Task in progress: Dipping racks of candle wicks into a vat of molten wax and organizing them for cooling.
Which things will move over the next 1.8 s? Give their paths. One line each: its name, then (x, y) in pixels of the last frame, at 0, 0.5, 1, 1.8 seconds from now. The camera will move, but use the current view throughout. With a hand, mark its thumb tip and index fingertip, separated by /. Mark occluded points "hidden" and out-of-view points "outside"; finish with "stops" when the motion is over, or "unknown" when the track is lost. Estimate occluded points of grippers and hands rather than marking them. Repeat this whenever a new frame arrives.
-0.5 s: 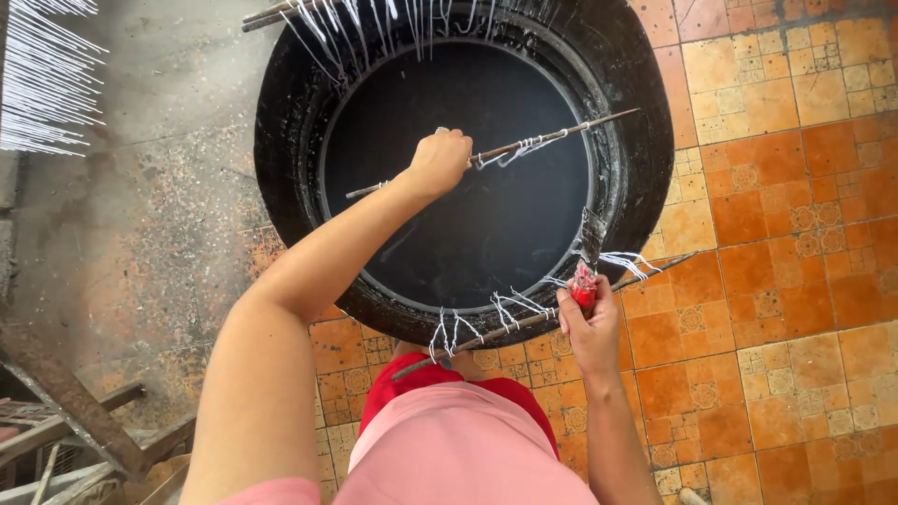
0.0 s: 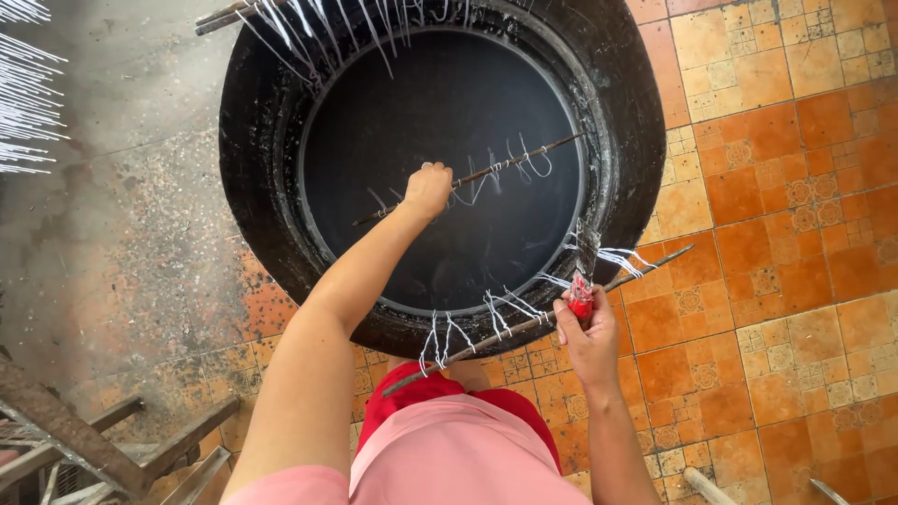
thin stick with looped wicks: (467, 178) (458, 158) (470, 162) (467, 146)
left hand: (448, 191)/(443, 179) (436, 173)/(430, 163) (445, 177)/(441, 169) (440, 166)/(436, 158)

